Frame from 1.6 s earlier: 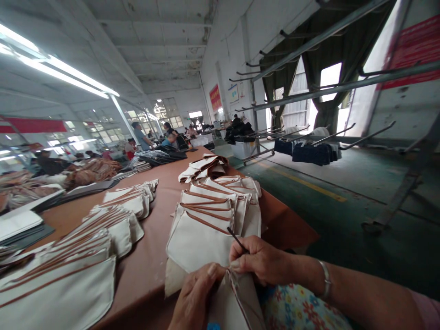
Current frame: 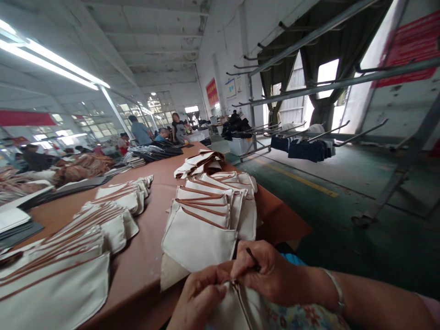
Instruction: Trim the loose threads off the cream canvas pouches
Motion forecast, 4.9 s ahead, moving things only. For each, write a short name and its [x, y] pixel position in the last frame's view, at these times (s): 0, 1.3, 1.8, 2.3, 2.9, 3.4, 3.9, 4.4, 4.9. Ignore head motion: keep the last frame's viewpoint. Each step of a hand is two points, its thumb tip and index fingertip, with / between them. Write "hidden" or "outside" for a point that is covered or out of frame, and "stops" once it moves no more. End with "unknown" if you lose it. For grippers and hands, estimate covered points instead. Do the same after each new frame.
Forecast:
thread snips: [253, 258] [245, 254] [253, 266] [249, 280] [248, 227] [245, 222] [242, 238] [247, 250] [243, 247]
cream canvas pouch with brown trim: [237, 307] [249, 305] [243, 309] [244, 315] [247, 292] [246, 285] [233, 291] [240, 299] [239, 301]
left hand: [227, 283]/[231, 290] [239, 283]/[229, 298] [231, 286]/[225, 308] [241, 293]/[231, 308] [230, 276]/[231, 288] [205, 297]/[199, 288] [235, 310]/[230, 290] [242, 296]/[232, 287] [238, 289]/[232, 289]
right hand: [238, 279]/[235, 285] [239, 283]/[246, 286] [244, 291]/[248, 295] [240, 303]/[252, 302] [239, 257]/[233, 242] [245, 254]/[241, 247] [241, 268]/[227, 257] [241, 286]/[241, 278] [239, 281]/[240, 277]

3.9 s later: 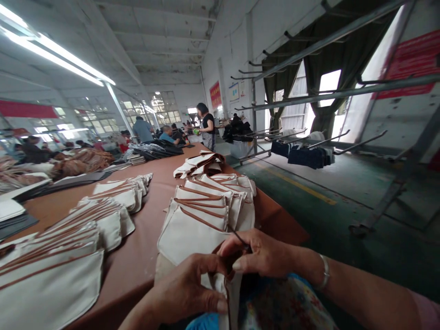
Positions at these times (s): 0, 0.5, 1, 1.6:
thread snips: [241, 240] [245, 253] [242, 250] [244, 249]
cream canvas pouch with brown trim: [230, 293] [236, 302] [236, 304] [239, 304]
left hand: [231, 313]/[227, 293] [239, 299]/[229, 289] [235, 291]/[229, 292] [235, 279]/[229, 289]
right hand: [239, 271]/[225, 259] [238, 289]/[238, 281] [237, 284]/[237, 280] [237, 282]/[236, 279]

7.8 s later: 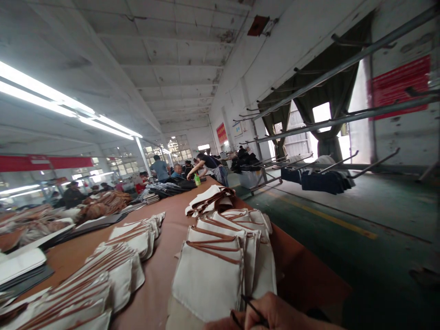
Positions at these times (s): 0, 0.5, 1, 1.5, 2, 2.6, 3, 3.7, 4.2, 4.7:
thread snips: [255, 310] [255, 299] [254, 300] [263, 316] outside [290, 271] [265, 305] [259, 312] [262, 304] [265, 315]
right hand: outside outside outside [262, 325]/outside outside [270, 255]/[273, 276] outside outside outside outside

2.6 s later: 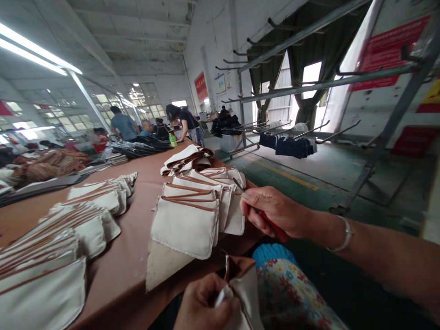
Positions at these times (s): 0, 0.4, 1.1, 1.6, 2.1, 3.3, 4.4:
thread snips: [260, 213] [233, 240] [227, 245] [230, 240] [231, 247] [239, 248] [239, 250]
cream canvas pouch with brown trim: [242, 295] [224, 298] [232, 296] [233, 295] [227, 298] [233, 302] [237, 298]
left hand: [241, 303]/[227, 310] [225, 278]/[220, 283] [224, 272]/[223, 285] [231, 270]/[223, 289] [213, 262]/[214, 285] [231, 281]/[224, 302] [234, 274]/[225, 294]
right hand: [242, 200]/[243, 218] [234, 269]/[220, 262] [230, 274]/[229, 269] [226, 273]/[228, 268] [231, 275]/[229, 274] [231, 265]/[240, 276] [235, 280]/[241, 278]

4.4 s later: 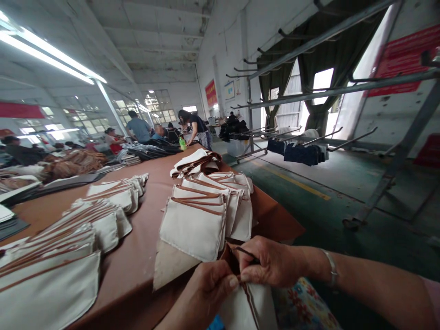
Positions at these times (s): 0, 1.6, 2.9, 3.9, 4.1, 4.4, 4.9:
thread snips: [247, 254] [253, 224] [238, 240] [243, 244] [246, 246] hidden hidden
cream canvas pouch with brown trim: [246, 301] [239, 272] [243, 292] [244, 300] [245, 301] [245, 302] [246, 304]
left hand: [244, 276]/[234, 295] [213, 287]/[209, 290] [235, 268]/[231, 282] [243, 272]/[230, 287] [241, 272]/[228, 289] [243, 275]/[231, 290] [244, 277]/[236, 293]
right hand: [244, 283]/[250, 281] [254, 249]/[250, 241] [236, 282]/[237, 273] [240, 277]/[238, 274] [240, 276]/[236, 274] [245, 280]/[241, 286] [257, 284]/[250, 286]

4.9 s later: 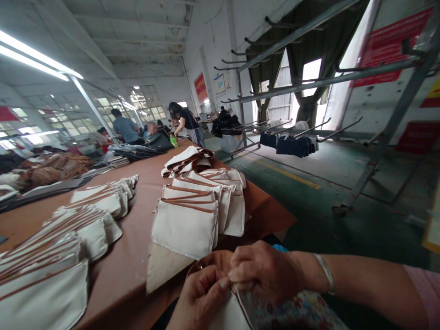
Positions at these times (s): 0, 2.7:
cream canvas pouch with brown trim: [232, 306] [128, 146]
left hand: [230, 278]/[224, 295] [195, 235]/[198, 226]
right hand: [242, 286]/[237, 287] [188, 173]/[190, 174]

